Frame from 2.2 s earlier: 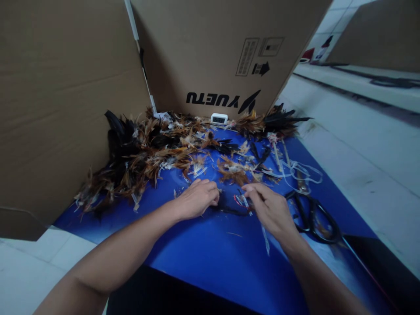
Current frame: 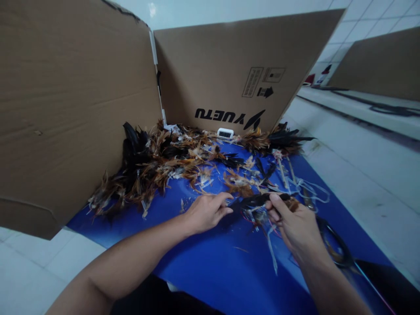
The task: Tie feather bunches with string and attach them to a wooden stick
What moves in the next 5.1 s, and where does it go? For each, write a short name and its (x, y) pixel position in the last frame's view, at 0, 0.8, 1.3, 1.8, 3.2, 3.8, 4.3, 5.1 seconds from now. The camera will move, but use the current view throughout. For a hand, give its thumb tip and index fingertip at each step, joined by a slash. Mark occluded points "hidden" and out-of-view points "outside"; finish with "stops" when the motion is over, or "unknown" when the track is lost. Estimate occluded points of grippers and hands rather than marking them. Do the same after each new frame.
long black feather bunch: (257, 200) (260, 198) (257, 197) (253, 198) (236, 202) stops
small brown and white feather bunch: hidden hidden hidden hidden hidden (182, 167) (198, 160) (214, 178)
left hand: (231, 210)/(234, 200) (192, 176)/(196, 173) (181, 171)/(182, 169) (187, 164)/(187, 165) (233, 215)/(231, 196) (183, 173)/(177, 171) (193, 169)/(191, 171) (212, 183)/(208, 186)
right hand: (272, 192)/(269, 205) (273, 193)/(271, 204) (270, 193)/(268, 203) (269, 193)/(268, 206) (236, 214)/(231, 215) (247, 208)/(241, 208) (255, 203)/(248, 206) (256, 204)/(248, 209)

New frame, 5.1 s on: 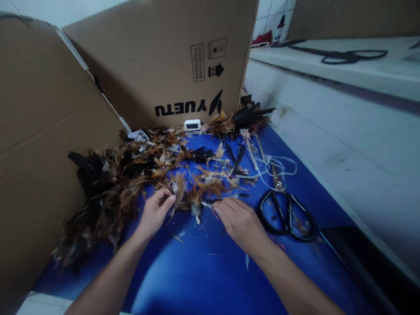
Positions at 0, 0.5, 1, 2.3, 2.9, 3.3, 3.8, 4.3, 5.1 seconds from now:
small brown and white feather bunch: (177, 190) (183, 191) (194, 192) (207, 197) (209, 205) (210, 203) (196, 191) (163, 176) (186, 190)
left hand: (174, 197)/(172, 201) (186, 201)/(183, 196) (194, 199)/(192, 197) (198, 208)/(202, 201) (204, 213)/(208, 210) (202, 209)/(205, 208) (187, 199)/(190, 197) (157, 190)/(159, 185) unknown
right hand: (220, 207)/(215, 213) (221, 206)/(218, 211) (228, 199)/(223, 201) (223, 204)/(218, 207) (218, 210)/(217, 214) (222, 200)/(223, 204) (217, 239)/(215, 241) (200, 232)/(194, 233) (197, 214)/(199, 219)

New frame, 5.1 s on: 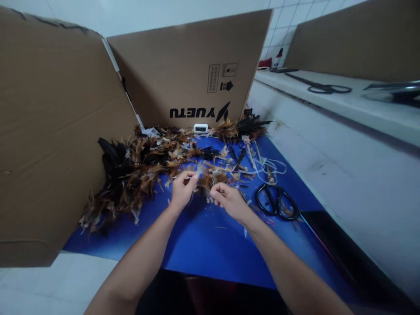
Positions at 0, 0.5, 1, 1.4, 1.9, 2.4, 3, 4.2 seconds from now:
small brown and white feather bunch: (204, 174) (214, 182) (216, 183) stops
right hand: (211, 192)/(212, 197) (220, 185)/(221, 187) (221, 188)/(223, 182) (220, 188)/(222, 183) (220, 188)/(220, 185) (220, 188)/(219, 185) (216, 189)/(216, 190) (217, 189)/(218, 192)

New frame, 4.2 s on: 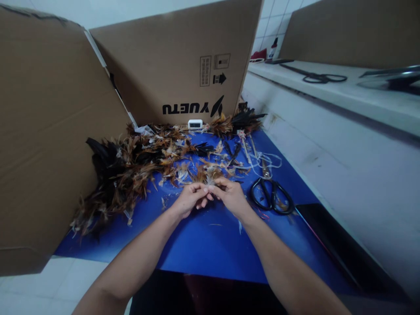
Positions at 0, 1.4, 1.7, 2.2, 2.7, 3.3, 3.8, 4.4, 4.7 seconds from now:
small brown and white feather bunch: (211, 181) (184, 165) (206, 180) (205, 181) (206, 181) (207, 183) (198, 177) (205, 181) (206, 177)
brown and white feather tuft: hidden (205, 180) (216, 181) (221, 178) (218, 180) (215, 185) (216, 185) (218, 184) (222, 170)
left hand: (210, 188)/(211, 196) (178, 172)/(178, 175) (202, 184)/(200, 189) (200, 182)/(199, 187) (201, 183)/(199, 187) (205, 186)/(204, 190) (196, 179)/(196, 182) (201, 182)/(201, 185) (201, 182)/(201, 185)
right hand: (210, 187)/(211, 190) (212, 184)/(212, 185) (208, 188)/(209, 192) (214, 183)/(216, 189) (215, 183)/(217, 184) (210, 198)/(211, 192) (214, 198)/(212, 199) (217, 187)/(217, 191) (229, 179)/(226, 175)

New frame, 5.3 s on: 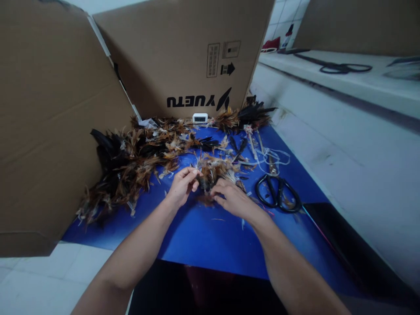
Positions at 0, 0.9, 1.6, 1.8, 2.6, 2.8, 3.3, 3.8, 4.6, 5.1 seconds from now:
small brown and white feather bunch: (203, 167) (213, 178) (213, 174) (213, 177) (212, 177) (212, 176) (214, 175) (208, 171) (212, 175) (218, 180)
left hand: (198, 171)/(198, 175) (212, 184)/(211, 188) (211, 183)/(209, 187) (211, 183)/(210, 188) (211, 183)/(210, 187) (210, 182)/(209, 186) (211, 182)/(210, 186) (204, 177)/(205, 181) (208, 180)/(210, 185) (213, 185)/(214, 189)
right hand: (217, 196)/(211, 197) (216, 190)/(214, 190) (215, 189)/(213, 189) (216, 189)/(214, 190) (216, 190)/(214, 192) (217, 189)/(214, 191) (223, 188)/(219, 189) (235, 180)/(228, 180) (243, 201)/(247, 202) (243, 208)/(243, 211)

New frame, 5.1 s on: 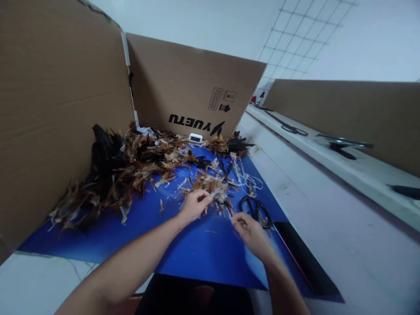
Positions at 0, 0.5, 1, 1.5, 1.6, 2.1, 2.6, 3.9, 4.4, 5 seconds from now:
right hand: (233, 221)/(233, 224) (226, 197)/(226, 199) (231, 192)/(232, 194) (231, 199)/(228, 197) (227, 203)/(223, 203) (225, 202)/(224, 206) (226, 198)/(226, 194) (220, 199)/(220, 198) (219, 199)/(219, 202) (221, 197)/(220, 198)

